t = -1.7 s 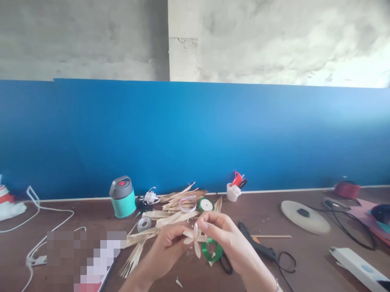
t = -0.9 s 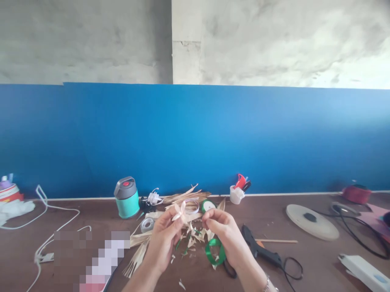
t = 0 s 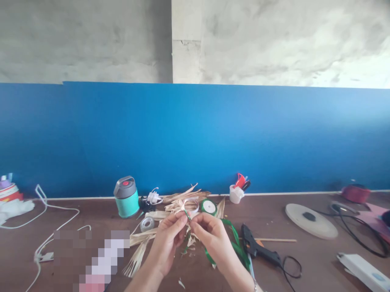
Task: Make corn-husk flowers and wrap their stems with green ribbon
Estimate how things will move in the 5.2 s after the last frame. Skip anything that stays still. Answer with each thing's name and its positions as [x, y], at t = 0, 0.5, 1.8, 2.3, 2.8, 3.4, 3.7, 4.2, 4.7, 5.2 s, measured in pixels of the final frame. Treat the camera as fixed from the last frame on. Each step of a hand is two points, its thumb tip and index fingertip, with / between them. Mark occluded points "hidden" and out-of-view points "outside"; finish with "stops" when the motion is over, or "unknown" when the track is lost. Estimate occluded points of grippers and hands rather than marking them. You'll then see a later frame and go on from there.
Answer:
corn-husk flower with short green stem: [183, 208] [189, 208] [192, 216] [197, 217] [198, 213] [201, 213] [206, 211] [207, 209] [205, 214] [207, 210]
left hand: [188, 216]/[190, 218] [191, 218]/[194, 221] [196, 222]/[191, 230] [194, 225]/[190, 235] [189, 217]/[186, 238] [194, 218]/[188, 234] [193, 219]/[192, 230] [195, 219]/[193, 231] [199, 222]/[195, 224] [194, 217]/[195, 222]
right hand: [189, 222]/[193, 231] [194, 216]/[193, 219] [189, 228]/[195, 229] [196, 228]/[201, 230] [197, 220]/[200, 221] [194, 216]/[193, 223] [194, 217]/[195, 224] [194, 219]/[198, 225] [195, 221]/[200, 231] [200, 213]/[201, 225]

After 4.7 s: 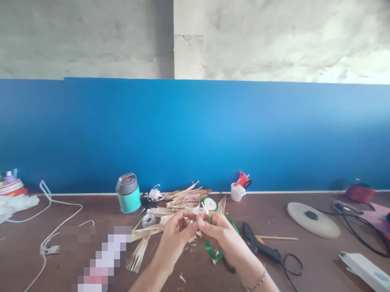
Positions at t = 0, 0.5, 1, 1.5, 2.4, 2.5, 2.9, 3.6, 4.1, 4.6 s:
corn-husk flower with short green stem: [206, 211] [208, 207] [199, 214] [200, 215] [202, 213] [200, 212] [188, 207] [194, 215] [199, 209] [203, 204]
left hand: [200, 219]/[196, 221] [195, 214]/[196, 219] [196, 216]/[189, 216] [196, 218]/[189, 215] [193, 216]/[191, 216] [195, 220]/[194, 217] [192, 214]/[191, 221] [193, 217]/[192, 222] [195, 217]/[197, 224] [194, 216]/[199, 224]
right hand: [197, 218]/[201, 228] [201, 211]/[202, 222] [200, 222]/[202, 229] [197, 219]/[197, 226] [191, 225]/[192, 207] [188, 233]/[188, 210] [199, 230]/[187, 219] [192, 220]/[194, 222] [196, 215]/[194, 216] [199, 211]/[199, 213]

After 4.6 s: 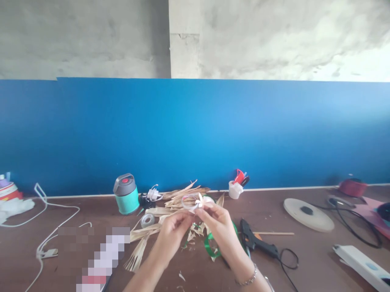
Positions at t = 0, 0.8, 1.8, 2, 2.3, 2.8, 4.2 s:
corn-husk flower with short green stem: [200, 202] [204, 214] [194, 236] [201, 227] [195, 232] hidden hidden
corn-husk flower sprig on long wire stem: hidden hidden [187, 235] [178, 223] [168, 213] [168, 212] [176, 199]
left hand: [192, 215]/[198, 222] [179, 237]/[177, 230] [193, 251]/[188, 257] [188, 247]/[184, 251] [173, 235]/[172, 230] [172, 233]/[172, 234] [182, 212]/[179, 215]
right hand: [197, 209]/[197, 212] [202, 221]/[205, 228] [185, 245]/[188, 246] [194, 233]/[194, 237] [197, 242]/[196, 246] [196, 247]/[189, 247] [197, 201]/[195, 205]

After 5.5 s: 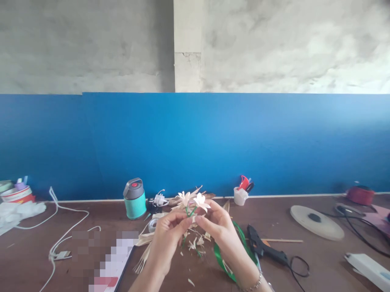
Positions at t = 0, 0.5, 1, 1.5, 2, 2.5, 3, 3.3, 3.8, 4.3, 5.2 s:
corn-husk flower sprig on long wire stem: [185, 201] [175, 198] [183, 200] [179, 201] [184, 202] [183, 206] [180, 204] [179, 201] [181, 200] [184, 216] [182, 211]
small white corn-husk flower: [200, 203] [191, 195] [199, 201] [203, 215] [206, 209] [207, 208] [202, 202] [189, 194] [192, 195] [203, 205] [207, 205]
left hand: [193, 216]/[192, 222] [189, 211]/[188, 219] [195, 217]/[192, 222] [193, 216]/[191, 223] [199, 218]/[196, 225] [200, 222]/[194, 231] [198, 218]/[194, 229] [187, 213]/[185, 221] [190, 214]/[189, 220] [185, 218]/[187, 222] [198, 220]/[196, 218]
right hand: [196, 217]/[197, 211] [188, 220]/[192, 226] [198, 210]/[195, 207] [193, 216]/[192, 221] [193, 216]/[195, 217] [195, 218]/[197, 217] [197, 212]/[198, 213] [192, 218]/[191, 211] [190, 216]/[192, 223] [198, 210]/[199, 222] [196, 214]/[197, 217]

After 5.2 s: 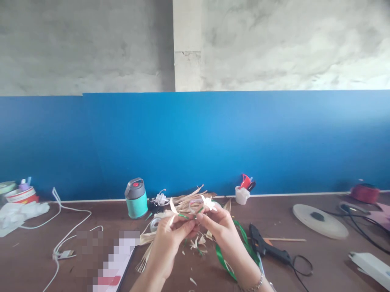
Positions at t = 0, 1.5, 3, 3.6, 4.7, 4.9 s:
corn-husk flower sprig on long wire stem: [183, 210] [189, 207] [180, 198] [187, 206] [191, 218] [192, 217]
small white corn-husk flower: [208, 204] [198, 202] [187, 192] hidden hidden hidden
left hand: [199, 219]/[197, 218] [200, 225]/[188, 235] [188, 213]/[183, 221] [197, 221]/[192, 228] [202, 229]/[202, 239] [201, 228]/[202, 235]
right hand: [197, 214]/[198, 217] [194, 222]/[197, 223] [198, 239]/[200, 237] [196, 215]/[199, 221] [201, 219]/[200, 223] [200, 218]/[201, 224]

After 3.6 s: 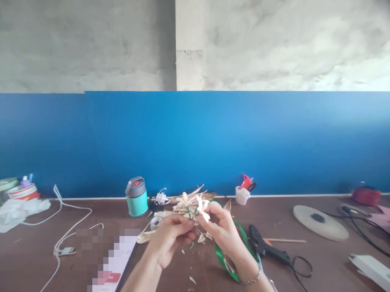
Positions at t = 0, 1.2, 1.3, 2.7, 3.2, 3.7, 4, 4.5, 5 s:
corn-husk flower sprig on long wire stem: [188, 205] [191, 217] [192, 216] [178, 197] [174, 195] [179, 196] [188, 202] [177, 196] [183, 200]
left hand: [197, 221]/[192, 227] [202, 229]/[202, 239] [201, 227]/[202, 234] [188, 211]/[184, 221] [185, 208]/[182, 214] [188, 212]/[182, 219] [195, 222]/[188, 225] [186, 211]/[180, 218] [191, 215]/[185, 222]
right hand: [197, 214]/[199, 221] [201, 218]/[201, 223] [200, 218]/[201, 224] [213, 213]/[213, 218] [202, 209]/[199, 215] [206, 203]/[206, 212] [210, 200]/[199, 208] [205, 231]/[201, 236] [209, 220]/[203, 223]

